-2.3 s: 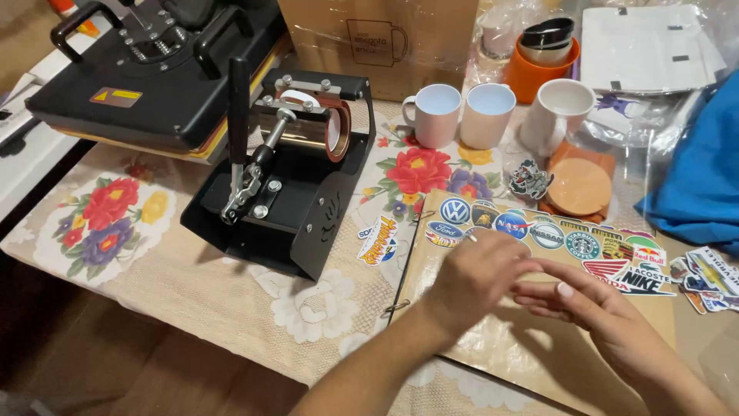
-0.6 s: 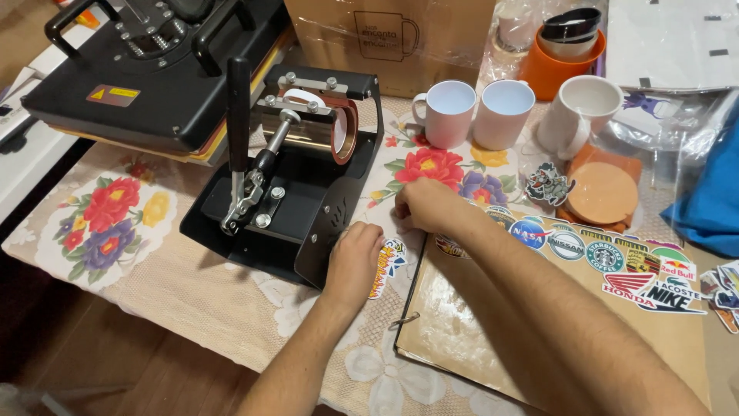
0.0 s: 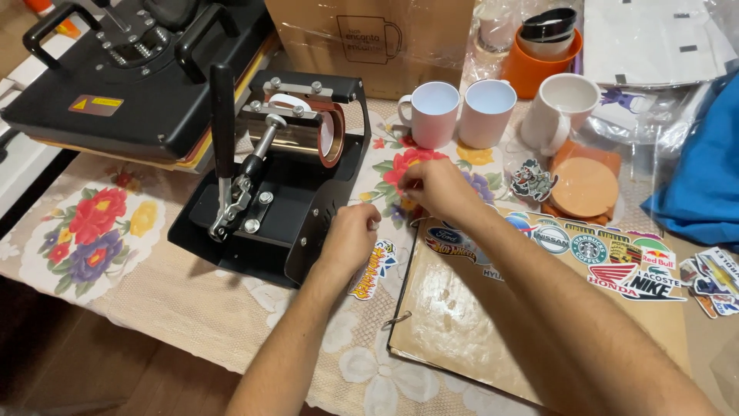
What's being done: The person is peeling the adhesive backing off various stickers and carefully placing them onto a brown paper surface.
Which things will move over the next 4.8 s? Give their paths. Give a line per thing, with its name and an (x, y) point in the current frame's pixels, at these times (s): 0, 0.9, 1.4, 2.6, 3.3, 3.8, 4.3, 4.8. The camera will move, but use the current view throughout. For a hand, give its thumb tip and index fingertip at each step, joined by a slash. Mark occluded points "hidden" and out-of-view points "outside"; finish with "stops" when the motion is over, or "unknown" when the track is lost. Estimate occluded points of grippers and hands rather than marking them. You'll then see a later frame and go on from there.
left hand: (373, 230)/(379, 220) (417, 189)/(420, 170) (413, 169)/(419, 166) (417, 188)/(429, 169) (452, 289)/(468, 235) (449, 287)/(436, 187) (440, 257)/(424, 180) (442, 257)/(425, 180)
right hand: (408, 196)/(401, 187) (425, 184)/(423, 181) (475, 198)/(491, 149) (602, 268)/(590, 248) (472, 263)/(476, 239) (440, 238)/(440, 219) (438, 237)/(440, 225) (438, 238)/(439, 228)

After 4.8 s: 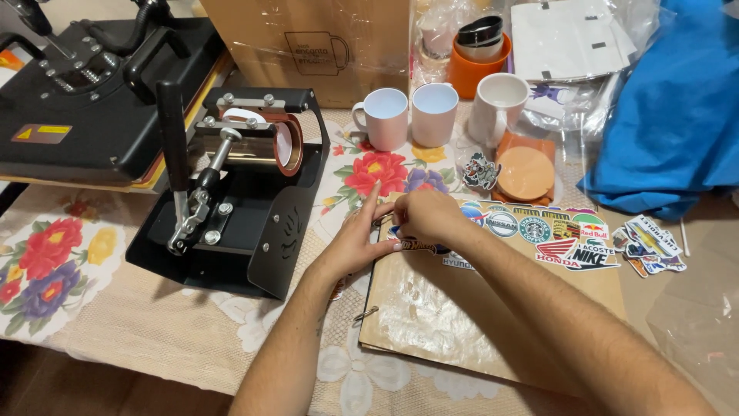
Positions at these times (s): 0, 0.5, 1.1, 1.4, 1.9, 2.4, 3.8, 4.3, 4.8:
blue oval Ford sticker: (395, 231) (398, 230) (415, 196) (465, 201) (508, 252) (512, 254) (536, 266) (503, 264) (493, 270)
left hand: (402, 252)/(380, 181) (402, 251)/(381, 181) (403, 250)/(386, 184) (400, 231)/(405, 210) (425, 220)/(426, 210) (368, 183)/(367, 182) (432, 218)/(439, 224) (488, 270)/(490, 260) (482, 269)/(492, 283)
right hand: (399, 234)/(400, 226) (403, 234)/(399, 226) (416, 190)/(412, 191) (467, 202)/(463, 191) (493, 255)/(489, 236) (500, 254)/(498, 245) (536, 268)/(539, 279) (515, 279)/(517, 267) (498, 281)/(504, 270)

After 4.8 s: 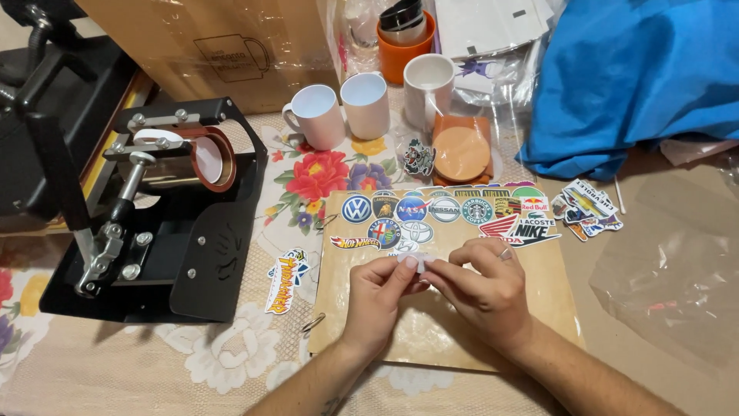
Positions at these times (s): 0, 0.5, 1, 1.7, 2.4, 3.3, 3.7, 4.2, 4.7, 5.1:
blue oval Ford sticker: (416, 262) (421, 265) (421, 264) (478, 220) (584, 202) stops
left hand: (415, 260)/(428, 273) (419, 262)/(432, 268) (410, 255)/(420, 270) (434, 275)/(402, 217) (431, 264)/(429, 249) (295, 207)/(299, 198) (297, 206)/(301, 208) (297, 202)/(290, 205) (296, 202)/(290, 196) (286, 200)/(294, 193)
right hand: (427, 271)/(431, 260) (436, 263)/(436, 263) (439, 260)/(437, 269) (495, 215)/(511, 186) (527, 191)/(456, 229) (443, 243)/(429, 246) (438, 244)/(429, 247) (432, 251)/(426, 255) (418, 260)/(414, 259) (353, 254)/(344, 234)

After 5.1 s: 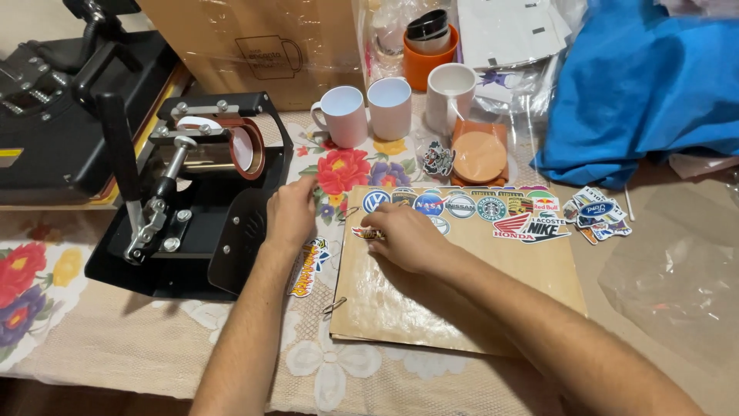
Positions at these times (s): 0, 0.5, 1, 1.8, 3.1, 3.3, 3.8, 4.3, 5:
Hot Wheels flame sticker: (367, 232) hidden hidden hidden (351, 204) (399, 228) (452, 248) (461, 257) (450, 256)
left hand: (311, 193)/(318, 187) (359, 269)/(349, 197) (362, 269)/(347, 188) (391, 244)/(386, 238) (353, 211)/(356, 214) (386, 223)/(389, 228) (455, 248)/(469, 256) (460, 259)/(466, 259) (453, 260)/(463, 272)
right hand: (373, 246)/(365, 227) (365, 238)/(364, 230) (366, 239)/(368, 227) (414, 236)/(412, 223) (391, 259)/(391, 235) (436, 216)/(419, 209) (484, 257)/(470, 251) (476, 261)/(468, 256) (480, 261)/(479, 266)

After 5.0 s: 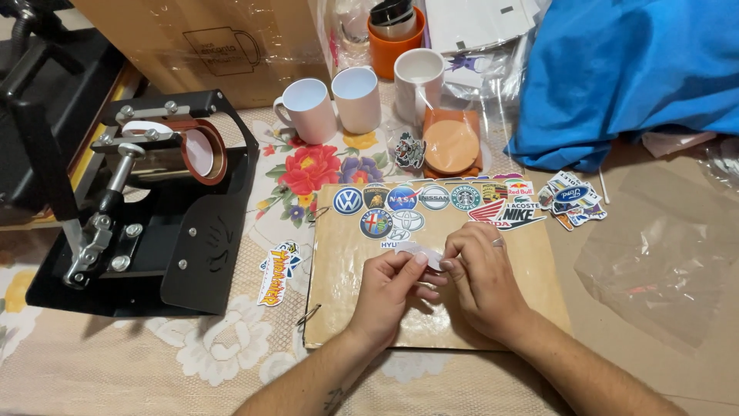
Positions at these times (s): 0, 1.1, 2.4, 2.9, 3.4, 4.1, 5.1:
Hot Wheels flame sticker: (420, 253) (419, 251) (422, 258) (423, 258) (426, 258) (553, 205) (564, 204)
left hand: (425, 257)/(436, 269) (415, 250)/(427, 263) (426, 260)/(437, 264) (428, 260)/(440, 262) (424, 258)/(436, 263) (436, 267)/(428, 233) (469, 333)/(457, 331)
right hand: (450, 257)/(451, 262) (462, 238)/(460, 244) (450, 254)/(449, 257) (451, 252)/(454, 258) (460, 247)/(463, 251) (565, 188)/(593, 154) (308, 192)/(306, 189)

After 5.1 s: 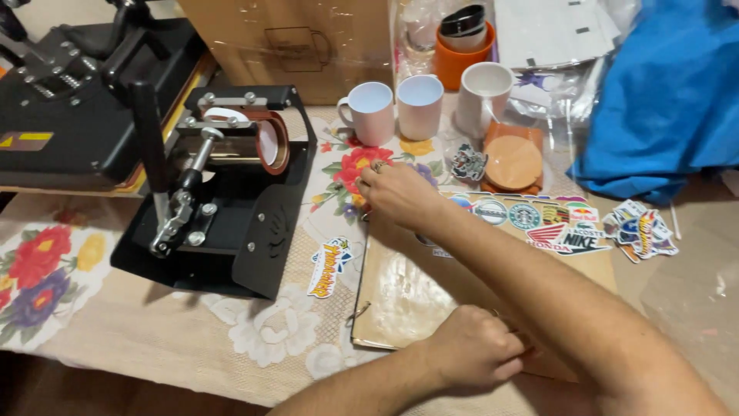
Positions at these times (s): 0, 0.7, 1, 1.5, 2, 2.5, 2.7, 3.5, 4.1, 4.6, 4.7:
round Alfa Romeo sticker: (424, 237) (424, 237) (424, 237) (424, 237) (424, 237) (424, 237) (432, 233) (457, 259) (458, 266) (443, 244) (392, 222)
left hand: (528, 355)/(514, 350) (518, 364)/(519, 369) (533, 339)/(525, 333) (534, 358)/(514, 358) (435, 284)/(442, 209) (433, 283)/(423, 193) (432, 282)/(422, 192) (451, 261)/(464, 256) (459, 270)/(473, 258) (433, 244)/(438, 235) (380, 230)/(392, 224)
right hand: (371, 194)/(369, 191) (347, 211)/(348, 191) (354, 182)/(350, 181) (391, 169)/(374, 177) (472, 251)/(467, 235) (435, 246)/(439, 218) (442, 227)/(443, 224) (471, 271)/(471, 254) (481, 265)/(472, 265) (529, 233)/(509, 238) (511, 237)/(515, 236)

